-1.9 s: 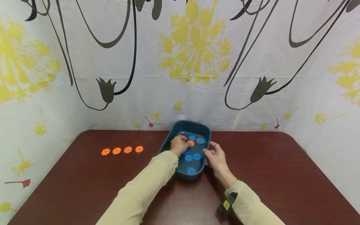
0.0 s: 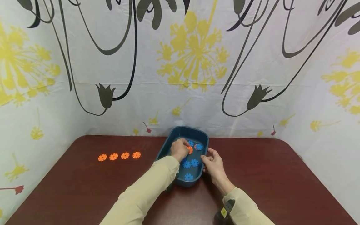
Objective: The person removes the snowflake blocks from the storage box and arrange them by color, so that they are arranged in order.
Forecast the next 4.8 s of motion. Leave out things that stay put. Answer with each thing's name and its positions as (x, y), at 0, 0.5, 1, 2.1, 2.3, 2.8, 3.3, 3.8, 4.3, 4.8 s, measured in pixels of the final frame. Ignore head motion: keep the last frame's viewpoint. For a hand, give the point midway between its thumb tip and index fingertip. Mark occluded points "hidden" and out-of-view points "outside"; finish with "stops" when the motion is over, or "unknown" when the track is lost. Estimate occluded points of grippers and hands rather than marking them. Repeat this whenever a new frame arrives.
orange snowflake block: (190, 150) (192, 146) (170, 138) (99, 154) (93, 155) (91, 157) stops
left hand: (191, 148) (196, 145) (173, 136) (100, 151) (95, 153) (93, 156) (92, 156) (91, 156) (91, 156) (116, 139)

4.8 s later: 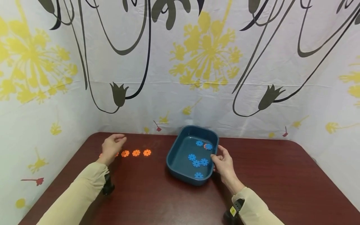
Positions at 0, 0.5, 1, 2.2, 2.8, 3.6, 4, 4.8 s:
left hand: (128, 137) (180, 125) (205, 128) (209, 142) (210, 145) (210, 146) (211, 145) (211, 143)

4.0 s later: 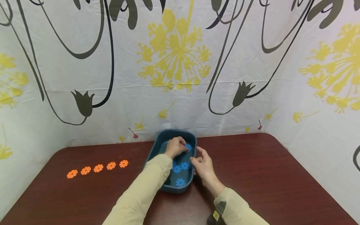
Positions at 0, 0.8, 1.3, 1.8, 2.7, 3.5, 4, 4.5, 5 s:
orange snowflake block: (186, 148) (186, 149) (185, 148) (183, 146) (160, 140) (102, 155) (71, 167) (57, 175) (56, 175)
left hand: (190, 147) (189, 145) (188, 144) (186, 143) (162, 138) (105, 153) (74, 165) (60, 174) (59, 175)

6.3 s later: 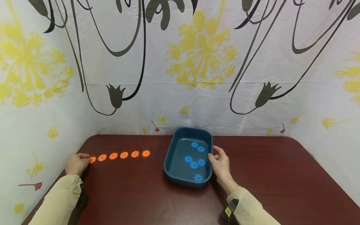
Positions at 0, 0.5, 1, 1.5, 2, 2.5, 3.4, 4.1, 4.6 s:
blue snowflake block: (199, 178) (199, 178) (199, 178) (199, 178) (199, 178) (199, 177) (203, 168) (176, 150) (146, 160)
left hand: (92, 157) (141, 145) (192, 163) (201, 176) (201, 178) (201, 178) (207, 168) (179, 148) (149, 157)

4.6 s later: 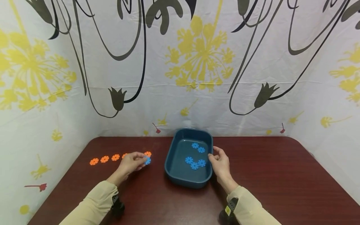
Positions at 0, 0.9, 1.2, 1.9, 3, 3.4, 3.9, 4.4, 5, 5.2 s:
left hand: (150, 158) (150, 164) (150, 165) (184, 150) (192, 158) (192, 160) (193, 159) (193, 159) (194, 157) (194, 156)

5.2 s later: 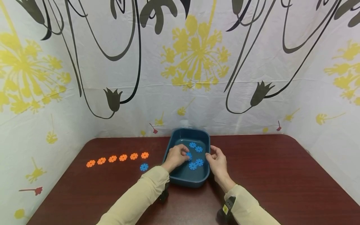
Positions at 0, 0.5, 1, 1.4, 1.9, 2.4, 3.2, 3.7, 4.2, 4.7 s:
blue snowflake block: (189, 156) (190, 153) (188, 151) (178, 150) (161, 155) (141, 161) (133, 165) stops
left hand: (192, 155) (194, 152) (190, 149) (181, 149) (164, 154) (145, 158) (135, 163) (135, 165) stops

